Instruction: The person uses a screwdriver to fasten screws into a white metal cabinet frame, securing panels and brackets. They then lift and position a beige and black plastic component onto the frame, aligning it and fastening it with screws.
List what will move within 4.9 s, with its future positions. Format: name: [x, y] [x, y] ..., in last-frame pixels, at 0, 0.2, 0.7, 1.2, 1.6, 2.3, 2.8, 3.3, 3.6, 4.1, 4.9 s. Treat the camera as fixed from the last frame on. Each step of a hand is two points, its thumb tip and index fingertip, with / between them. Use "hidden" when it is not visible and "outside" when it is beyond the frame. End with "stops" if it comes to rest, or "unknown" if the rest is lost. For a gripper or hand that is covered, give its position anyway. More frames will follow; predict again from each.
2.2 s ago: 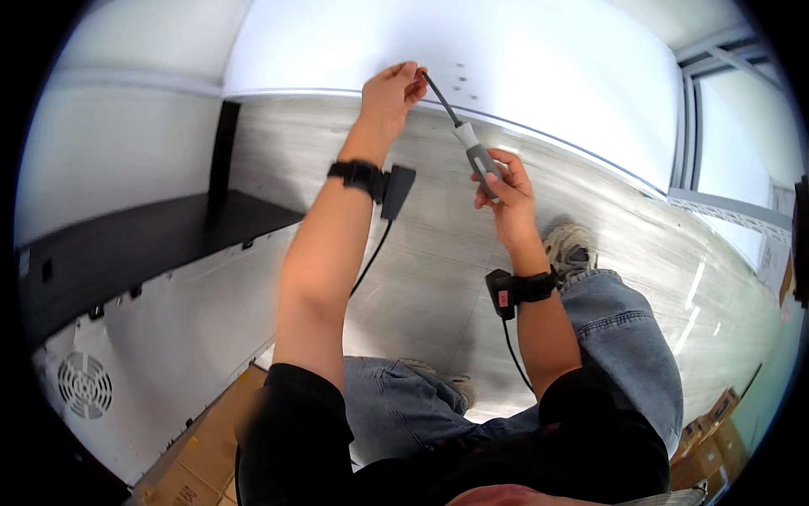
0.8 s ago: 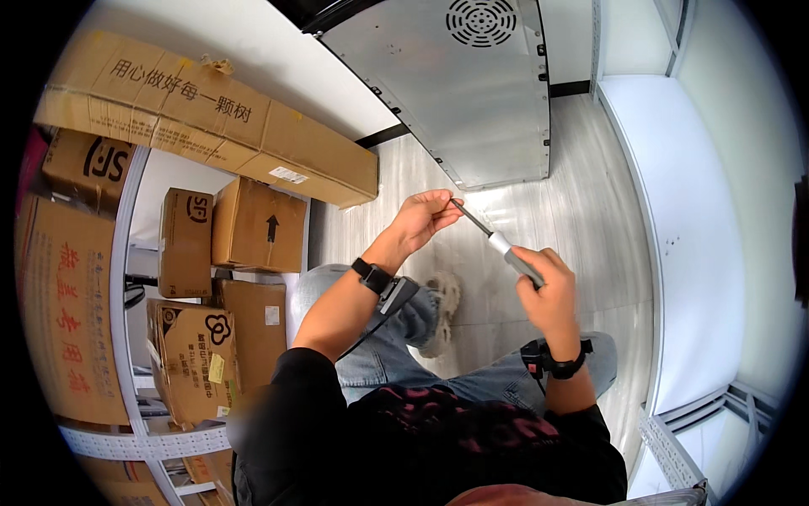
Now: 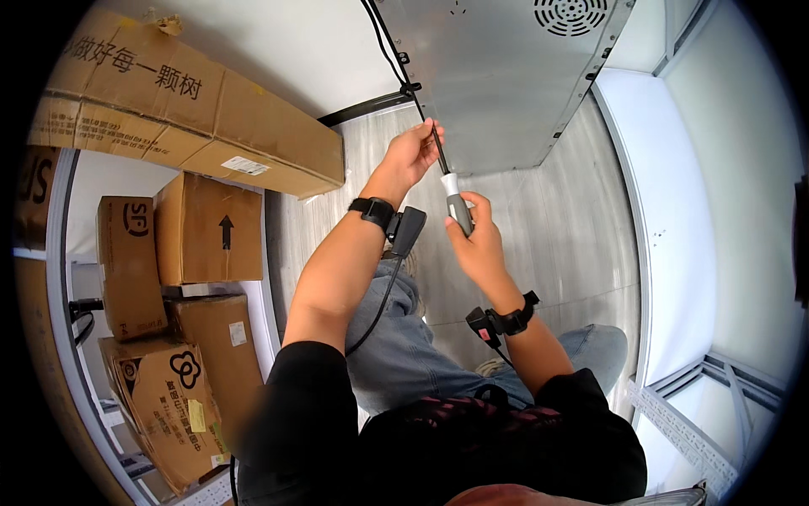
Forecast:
gray and white screwdriver: [451, 188] [439, 179] [439, 172] [440, 171] [439, 170] [436, 169] [435, 171] [435, 171] [438, 167] [431, 170] [440, 169]
right hand: [450, 221]/[465, 197] [436, 210]/[451, 190] [438, 202]/[451, 185] [438, 201]/[451, 185] [438, 199]/[451, 184] [439, 193]/[446, 183] [446, 197]/[433, 202] [449, 194]/[429, 202] [451, 192]/[429, 201] [439, 193]/[432, 197] [446, 196]/[440, 200]

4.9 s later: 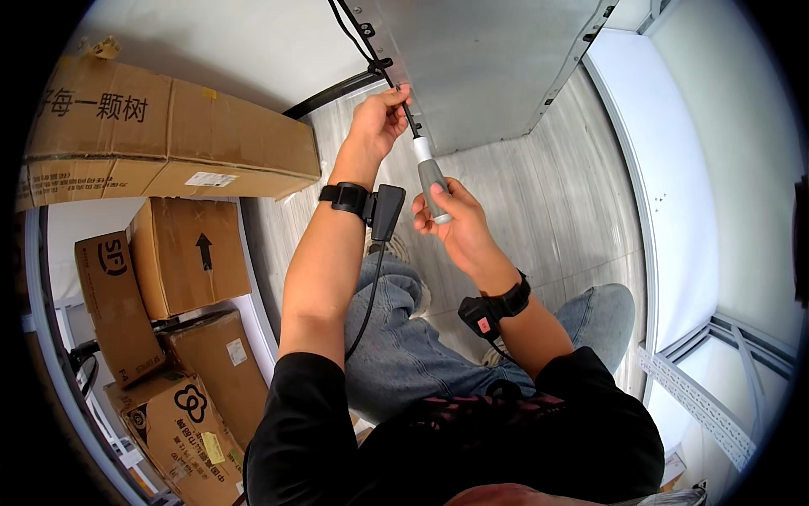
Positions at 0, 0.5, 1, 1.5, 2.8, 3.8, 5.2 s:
gray and white screwdriver: [425, 154] [447, 173] [630, 231] [662, 257] [637, 252] [439, 192] [428, 175]
small metal screw: hidden hidden hidden hidden [618, 153] [417, 135] [411, 117]
left hand: [403, 89]/[407, 86] [416, 107]/[421, 102] [626, 164]/[625, 163] [664, 194]/[659, 186] [617, 139]/[621, 152] [412, 132]/[422, 134] [407, 120]/[416, 119]
right hand: [436, 185]/[429, 189] [463, 203]/[454, 205] [632, 252]/[620, 245] [662, 270]/[653, 269] [639, 281]/[634, 262] [440, 218]/[453, 205] [433, 195]/[436, 192]

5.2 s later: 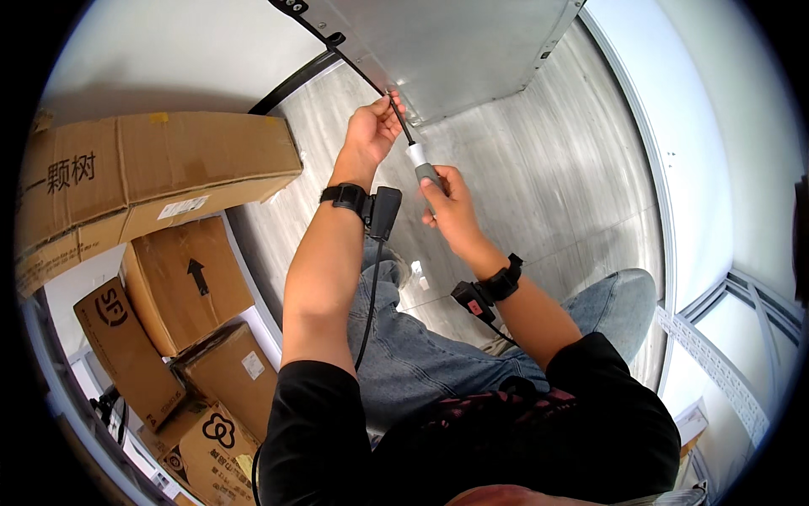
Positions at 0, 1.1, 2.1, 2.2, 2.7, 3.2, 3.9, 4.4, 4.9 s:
gray and white screwdriver: [417, 157] [419, 158] [417, 156] [417, 157] [416, 156] [415, 154] [420, 151] [431, 166] [578, 185]
left hand: [384, 96]/[394, 93] [388, 97]/[398, 92] [385, 95]/[396, 91] [386, 96]/[397, 91] [385, 95]/[397, 92] [385, 96]/[397, 92] [384, 94]/[396, 91] [383, 97]/[394, 92] [512, 103]/[515, 100]
right hand: [426, 180]/[429, 175] [439, 170]/[427, 182] [437, 173]/[424, 188] [440, 171]/[427, 185] [443, 172]/[422, 188] [442, 171]/[422, 192] [449, 170]/[421, 191] [466, 183]/[430, 204] [595, 209]/[570, 213]

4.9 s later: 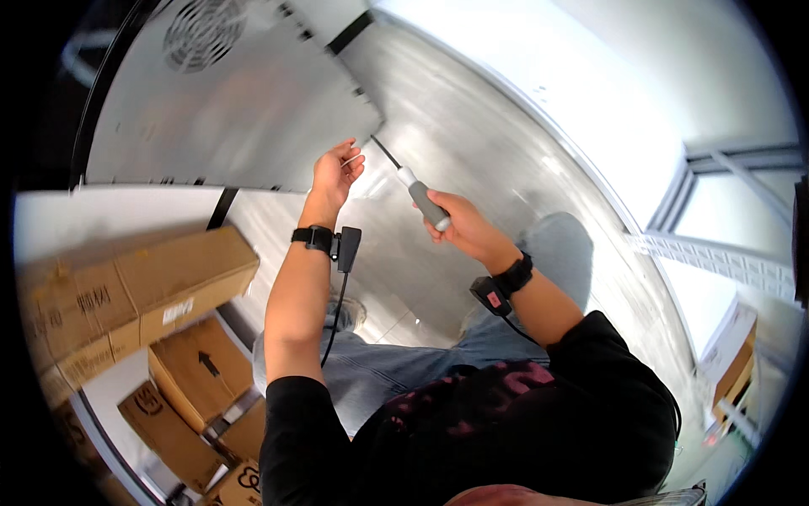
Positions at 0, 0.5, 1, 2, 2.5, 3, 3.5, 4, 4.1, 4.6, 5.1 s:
gray and white screwdriver: [408, 180] [558, 156] [571, 167] [482, 169] [400, 225] [325, 241] [345, 228] [342, 221] [337, 222] stops
small metal screw: hidden hidden hidden [413, 107] [352, 210] [282, 212] [314, 197] [310, 191] [307, 192] stops
left hand: [347, 145]/[355, 140] [531, 105]/[526, 99] [541, 91]/[536, 87] [404, 99]/[416, 105] [346, 206]/[356, 209] [277, 207]/[285, 210] [308, 198]/[315, 197] [306, 193]/[312, 191] [304, 195]/[309, 192] stops
right hand: [434, 190]/[416, 205] [564, 170]/[551, 175] [574, 180]/[564, 183] [507, 185]/[491, 181] [420, 233]/[421, 223] [341, 261]/[350, 245] [350, 243]/[360, 238] [349, 235]/[357, 232] [344, 235]/[353, 233] stops

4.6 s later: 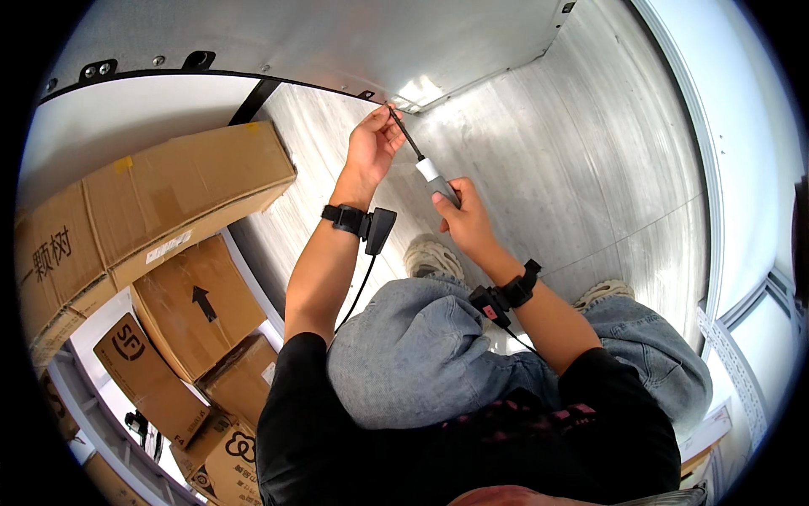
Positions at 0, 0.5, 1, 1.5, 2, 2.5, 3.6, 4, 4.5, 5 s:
gray and white screwdriver: [429, 171] [427, 171] [423, 169] [421, 167] [420, 167] [421, 165] [442, 157] [562, 136] [654, 197] [646, 194]
left hand: [382, 110]/[393, 107] [383, 109]/[393, 106] [382, 106]/[393, 104] [382, 109]/[396, 102] [381, 110]/[395, 102] [382, 110]/[396, 102] [387, 113]/[400, 108] [547, 104]/[550, 107] [683, 121]/[683, 111] [679, 121]/[675, 125]
right hand: [434, 196]/[445, 192] [433, 197]/[444, 193] [431, 193]/[440, 192] [445, 180]/[441, 185] [438, 182]/[432, 193] [440, 178]/[433, 191] [468, 167]/[447, 185] [581, 156]/[554, 158] [654, 218]/[637, 205] [646, 212]/[633, 209]

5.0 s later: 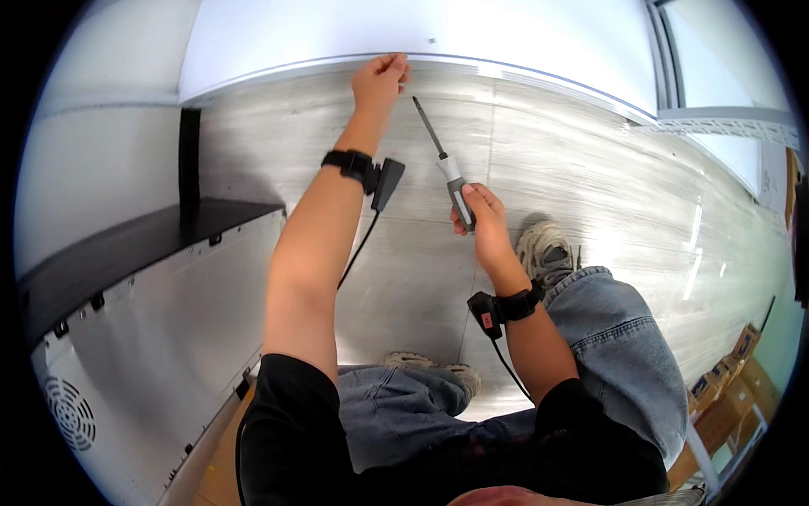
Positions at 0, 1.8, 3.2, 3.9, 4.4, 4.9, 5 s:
gray and white screwdriver: [450, 170] [334, 326] [319, 329] stops
small metal screw: [406, 59] [300, 316] [276, 315] stops
left hand: [401, 56]/[406, 61] [296, 314]/[301, 312] [280, 317]/[280, 311] stops
right hand: [468, 185]/[457, 195] [351, 331]/[353, 313] [333, 338]/[338, 326] [332, 326]/[342, 323] [334, 325]/[342, 330] [337, 324]/[348, 325] [336, 325]/[348, 325]

